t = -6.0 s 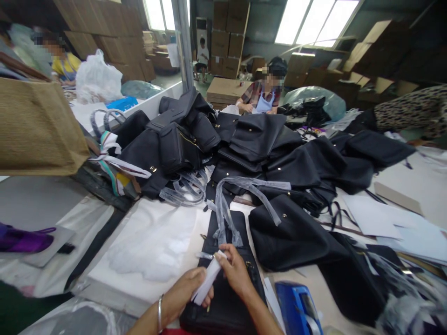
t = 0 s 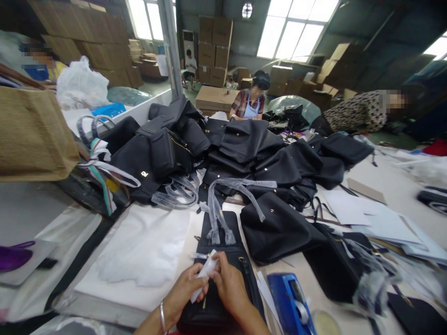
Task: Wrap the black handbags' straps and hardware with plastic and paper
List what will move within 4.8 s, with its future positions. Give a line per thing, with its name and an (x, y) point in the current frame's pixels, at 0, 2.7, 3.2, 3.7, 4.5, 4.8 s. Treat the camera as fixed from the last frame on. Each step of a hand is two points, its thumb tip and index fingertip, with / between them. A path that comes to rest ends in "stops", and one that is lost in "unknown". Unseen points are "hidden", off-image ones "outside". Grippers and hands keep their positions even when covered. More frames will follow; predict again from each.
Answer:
black handbag with buckle straps: (220, 277) hidden hidden (222, 249) (222, 253) (222, 269)
folded white paper wrap: (204, 274) hidden hidden (189, 265) stops
right hand: (216, 274)/(212, 265) (276, 284)/(275, 269) (320, 273)/(316, 274) (299, 258)/(298, 255) (334, 288)/(324, 283) (331, 296)/(328, 285)

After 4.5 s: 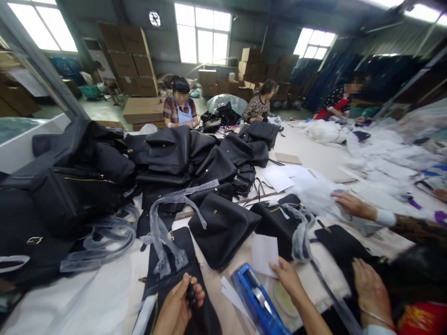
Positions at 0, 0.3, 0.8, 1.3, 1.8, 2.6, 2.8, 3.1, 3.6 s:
black handbag with buckle straps: (173, 287) (169, 316) (167, 317) (168, 302) (165, 300) (163, 297) (164, 298) stops
white wrapping paper sheet: (265, 255) (261, 259) (206, 301) (190, 311) (188, 305) (190, 296) (192, 295) (193, 298) (195, 302)
left hand: (193, 276)/(197, 281) (186, 287)/(195, 286) (192, 293)/(199, 288) (182, 287)/(181, 269) (190, 283)/(199, 275) (199, 292)/(203, 278) (200, 290)/(203, 279) (197, 288)/(202, 279) (204, 299)/(206, 278)
right hand: (272, 262)/(268, 259) (269, 273)/(269, 260) (209, 321)/(194, 296) (202, 306)/(193, 287) (202, 294)/(208, 275) (200, 286)/(199, 275) (201, 283)/(200, 278) (200, 282)/(199, 277) (203, 278)/(203, 279)

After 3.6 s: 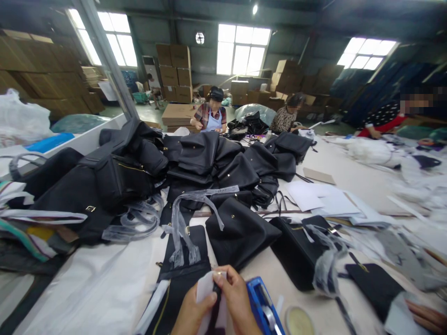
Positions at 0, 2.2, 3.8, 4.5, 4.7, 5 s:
black handbag with buckle straps: (183, 284) (199, 270) (191, 282) stops
white wrapping paper sheet: (207, 296) (217, 290) (215, 293) (217, 298) (215, 297) (217, 301)
left hand: (216, 295)/(218, 277) (227, 282)/(225, 277) (227, 294)/(224, 283) unknown
right hand: (216, 275)/(215, 276) (217, 280)/(221, 277) (224, 278)/(224, 283) (229, 284)/(223, 292) (225, 283)/(223, 293) (226, 288)/(222, 277)

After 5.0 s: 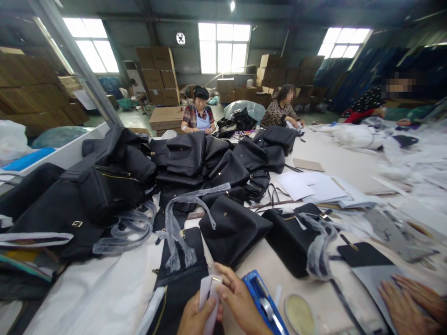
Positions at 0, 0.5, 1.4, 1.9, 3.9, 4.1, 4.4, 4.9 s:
black handbag with buckle straps: (182, 287) (182, 288) (181, 289) (183, 286) (189, 288) (191, 294) stops
white wrapping paper sheet: (209, 300) (214, 299) (215, 293) (223, 285) (213, 306) (212, 313) (214, 312) (216, 312)
left hand: (217, 295)/(221, 300) (222, 292)/(224, 284) (218, 292)/(218, 286) (216, 299)/(226, 280) (219, 307)/(219, 297) (220, 307)/(220, 299) (222, 305)/(222, 299) (222, 303)/(224, 301)
right hand: (217, 285)/(214, 275) (222, 278)/(217, 276) (224, 282)/(223, 284) (228, 277)/(229, 286) outside outside outside outside

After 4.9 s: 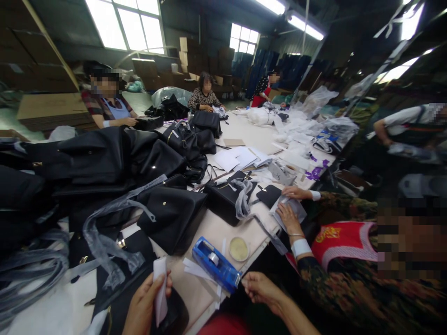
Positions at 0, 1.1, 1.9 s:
black handbag with buckle straps: (129, 287) (115, 302) (111, 290)
white wrapping paper sheet: (161, 288) (165, 279) (159, 277)
piece of clear tape: (242, 278) hidden (168, 254)
left hand: (165, 276)/(169, 274) (169, 267)/(176, 270) (164, 268)/(174, 272)

